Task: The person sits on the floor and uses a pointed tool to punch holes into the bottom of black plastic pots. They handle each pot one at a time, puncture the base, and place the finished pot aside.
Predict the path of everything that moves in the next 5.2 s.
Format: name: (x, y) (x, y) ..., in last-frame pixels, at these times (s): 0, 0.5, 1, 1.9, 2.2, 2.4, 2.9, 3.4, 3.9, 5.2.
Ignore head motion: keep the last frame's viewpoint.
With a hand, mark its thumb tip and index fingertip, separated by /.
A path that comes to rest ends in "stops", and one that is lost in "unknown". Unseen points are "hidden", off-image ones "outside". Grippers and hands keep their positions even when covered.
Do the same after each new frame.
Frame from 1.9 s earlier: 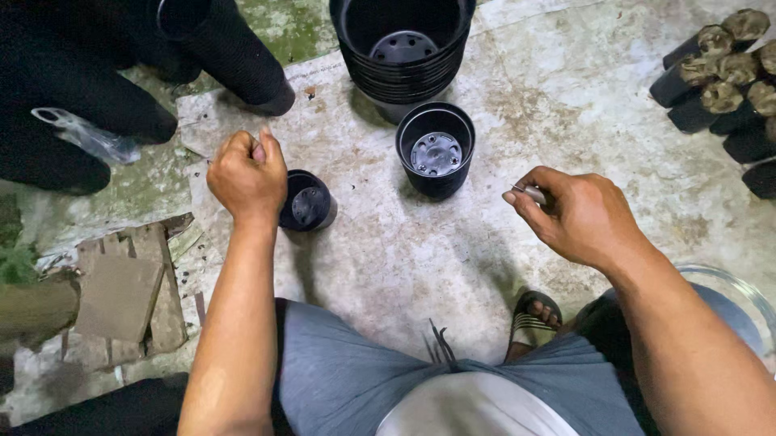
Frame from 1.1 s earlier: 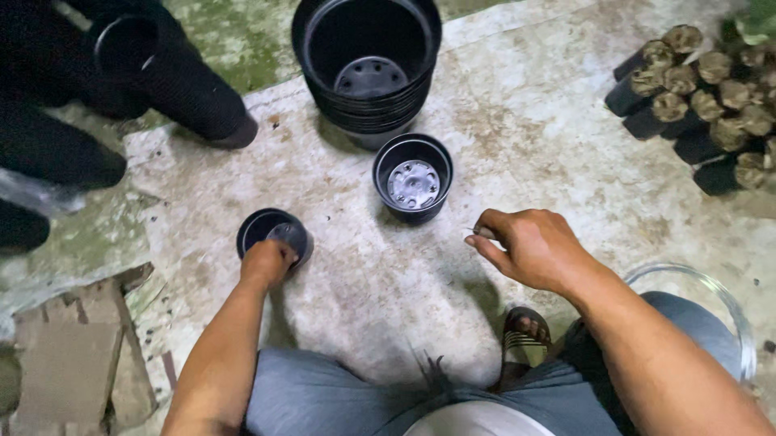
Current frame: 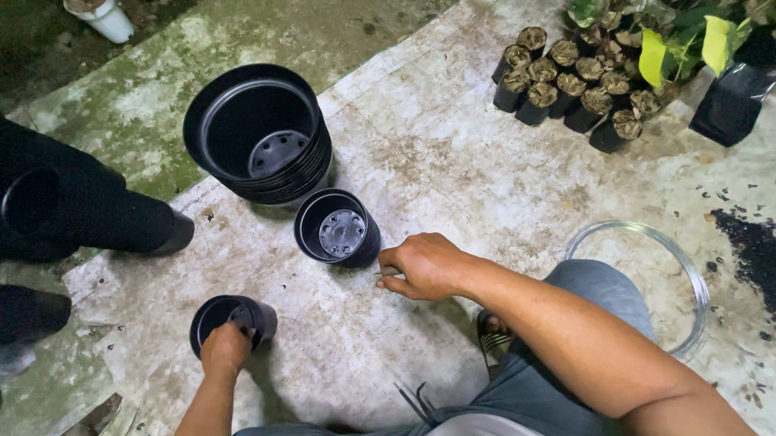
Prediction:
pointed awl with brown handle: (389, 271) (386, 259) (388, 252) (375, 262) (376, 266) (382, 272) (386, 271) (412, 216) (435, 181) (385, 273)
small black plastic pot: (228, 327) (226, 271) (343, 251) (329, 260) (312, 251) (320, 256) (329, 254) (312, 253) (393, 250) (342, 270)
left hand: (252, 329)/(246, 328) (210, 284)/(200, 279) (328, 257)/(326, 246) (343, 271)/(341, 258) (348, 281)/(348, 265) (357, 285)/(358, 267) (361, 290)/(363, 275) (352, 282)/(349, 267) (392, 330)/(385, 300) (351, 283)/(350, 270)
right hand: (382, 286)/(390, 275) (378, 271)/(370, 257) (373, 258)/(368, 240) (361, 269)/(360, 256) (367, 275)/(366, 264) (372, 278)/(374, 266) (376, 279)/(384, 271) (390, 230)/(405, 237) (419, 209)/(423, 204) (373, 282)/(370, 267)

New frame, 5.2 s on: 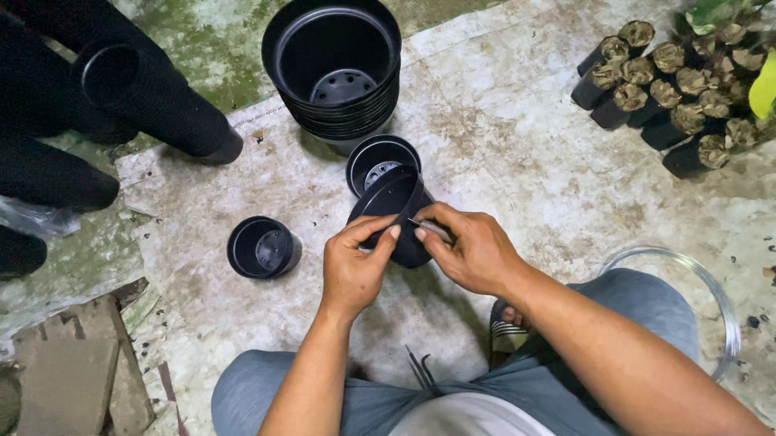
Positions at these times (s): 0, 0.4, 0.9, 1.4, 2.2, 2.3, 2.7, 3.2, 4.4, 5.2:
pointed awl with brown handle: (434, 230) (433, 232) (432, 234) (427, 235) (482, 162) (499, 150) (503, 150) (498, 148) (434, 236) (431, 239)
small black plastic pot: (393, 216) (388, 216) (379, 211) (377, 207) (427, 217) (446, 212) (459, 223) (452, 225) (400, 225) (397, 226)
left hand: (397, 230)/(399, 218) (399, 232)/(400, 219) (402, 238)/(404, 221) (405, 247)/(413, 229) (462, 287)/(462, 255) (455, 297)/(453, 266) (433, 289)/(451, 273) (440, 290)/(455, 281) (406, 233)/(407, 221) (408, 236)/(411, 224)
right hand: (420, 236)/(420, 220) (420, 237)/(421, 223) (420, 239)/(421, 230) (419, 240)/(425, 232) (455, 180)/(466, 180) (475, 174)/(478, 169) (474, 178)/(479, 175) (466, 165)/(478, 169) (422, 240)/(422, 226) (422, 244)/(424, 230)

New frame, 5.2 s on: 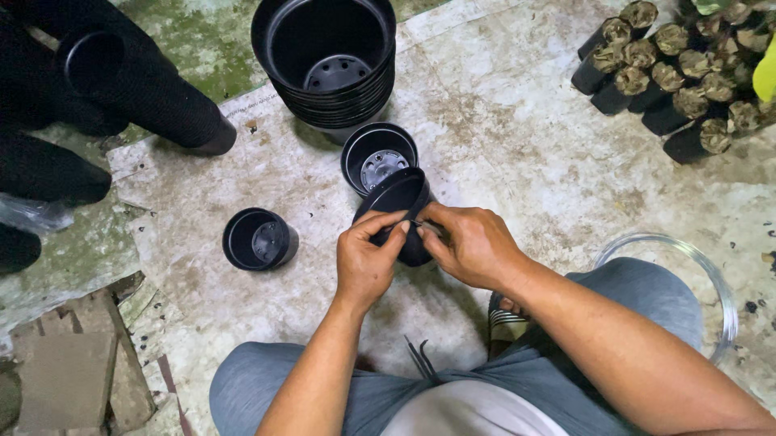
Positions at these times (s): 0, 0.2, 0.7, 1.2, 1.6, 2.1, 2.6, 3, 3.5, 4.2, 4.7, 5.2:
pointed awl with brown handle: (430, 228) (425, 231) (428, 228) (491, 209) (455, 243) (447, 241) (446, 241) (444, 246) (436, 233) (425, 214) stops
small black plastic pot: (395, 216) (383, 210) (382, 203) (350, 153) (372, 156) stops
small black plastic pot: (258, 239) (258, 239) (258, 239) (258, 239) (258, 239) (254, 239) (261, 248) (269, 247) (257, 208) (382, 199) (369, 195) (373, 185)
left hand: (407, 226)/(409, 213) (403, 231)/(406, 219) (412, 238)/(415, 220) (363, 205)/(367, 189) (309, 181)/(292, 155) (279, 251)/(279, 256) (286, 248)/(282, 250) (291, 249)/(291, 252) (279, 202)/(273, 198) (385, 211)/(386, 200) (395, 220)/(394, 205) (403, 225)/(405, 210)
right hand: (422, 234)/(423, 219) (419, 236)/(429, 228) (421, 232)/(433, 229) (475, 219)/(471, 213) (449, 251)/(452, 246) (441, 250)/(449, 245) (439, 251)/(448, 245) (438, 251)/(448, 247) (431, 237)/(435, 229) (408, 217)/(409, 205) (412, 223)/(416, 211) (418, 223)/(421, 210)

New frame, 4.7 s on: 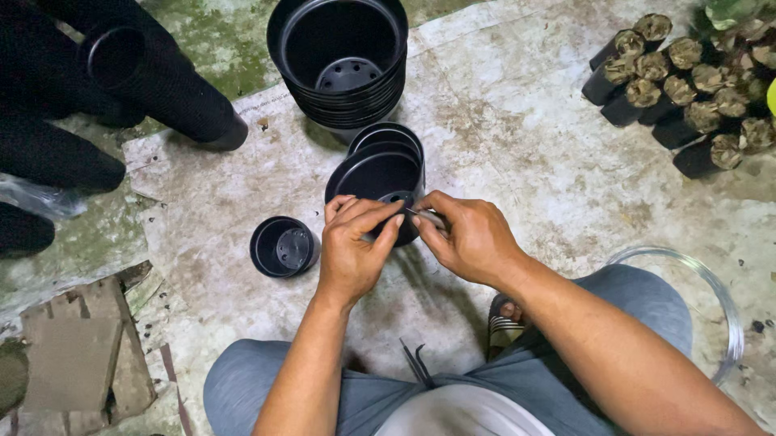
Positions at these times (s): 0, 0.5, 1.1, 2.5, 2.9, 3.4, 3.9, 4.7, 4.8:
pointed awl with brown handle: (429, 218) (431, 216) (475, 171) (431, 221) (433, 219) (428, 219) (447, 225) (508, 136) (507, 136)
small black plastic pot: (375, 195) (379, 185) (392, 177) (389, 193) (387, 194) (382, 180) (379, 188) (461, 216) (463, 219)
left hand: (400, 220)/(400, 206) (408, 226)/(411, 211) (428, 233)/(436, 214) (398, 216)/(397, 199) (401, 215)/(400, 199) (409, 225)/(415, 204) (380, 216)/(385, 199) (432, 287)/(445, 264) (430, 284)/(447, 270)
right hand: (417, 224)/(422, 213) (422, 225)/(427, 212) (446, 183)/(451, 182) (418, 225)/(415, 210) (418, 225)/(416, 209) (418, 223)/(427, 217) (438, 233)/(423, 221) (479, 164)/(481, 159) (476, 166)/(478, 160)

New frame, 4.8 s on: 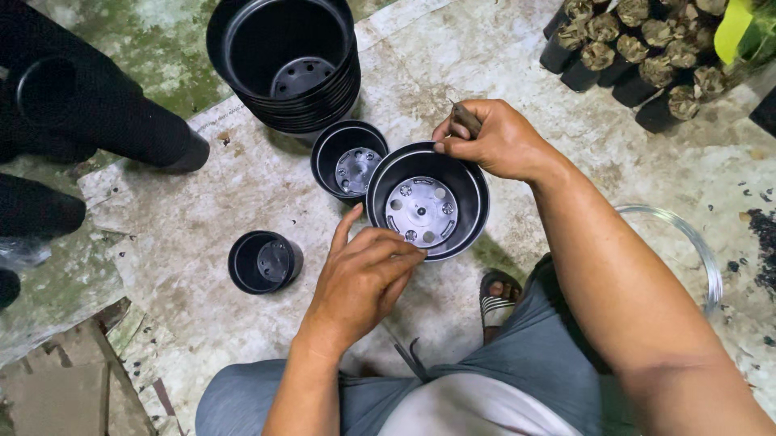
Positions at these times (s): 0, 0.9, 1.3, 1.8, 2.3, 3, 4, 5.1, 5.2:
pointed awl with brown handle: (466, 117) (450, 129) (411, 214) (404, 212) (403, 213) (408, 216) (440, 199) (431, 206) (430, 206)
small black plastic pot: (427, 201) (370, 188) (340, 180) (349, 187) (342, 190) (341, 183) (337, 146) stops
small black plastic pot: (263, 263) (263, 263) (263, 263) (263, 263) (263, 263) (263, 263) (264, 254) (274, 243) (274, 233)
left hand: (410, 272)/(424, 256) (393, 235)/(398, 225) (371, 208)/(368, 197) (375, 208)/(372, 197) (376, 213)/(375, 197) (382, 230)/(389, 211) (293, 253)/(283, 260) (289, 237)/(285, 234) (278, 222)/(273, 220)
right hand: (440, 150)/(441, 145) (443, 138)/(451, 139) (401, 215)/(397, 198) (393, 216)/(389, 200) (392, 219)/(393, 204) (401, 225)/(403, 210) (433, 211)/(434, 201) (423, 214)/(427, 206) (421, 212)/(426, 204)

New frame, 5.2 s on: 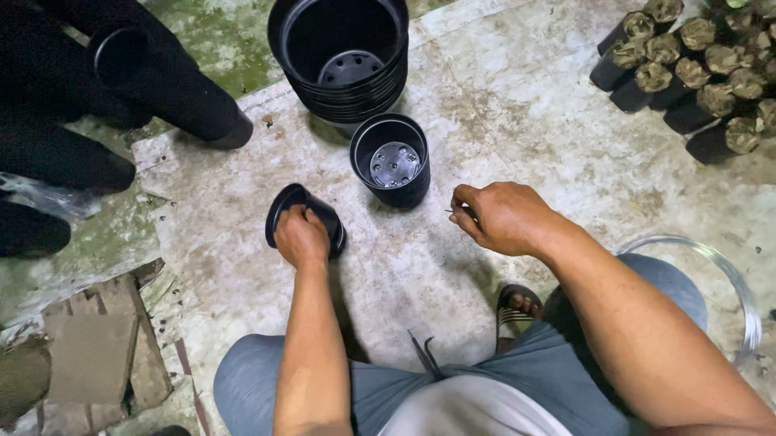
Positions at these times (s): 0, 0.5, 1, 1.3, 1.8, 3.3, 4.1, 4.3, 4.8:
pointed awl with brown handle: (463, 211) (433, 202) (435, 203) (435, 204) (440, 205) (488, 159) (525, 123) (507, 121) (445, 211)
small black plastic pot: (303, 219) (379, 175) (389, 182) (382, 183) (387, 189) (374, 167) (463, 193) (422, 184) (402, 191)
left hand: (309, 209)/(304, 206) (369, 188)/(366, 177) (399, 199)/(399, 186) (401, 204)/(400, 187) (402, 205)/(401, 188) (409, 213)/(412, 196) (441, 258)/(450, 249) (429, 233)/(431, 225) (408, 208)/(408, 196)
right hand: (453, 216)/(459, 208) (415, 206)/(414, 190) (421, 206)/(420, 191) (420, 207)/(419, 193) (420, 205)/(420, 196) (455, 170)/(464, 179) (490, 147)/(498, 145) (496, 128)/(499, 139) (430, 213)/(429, 198)

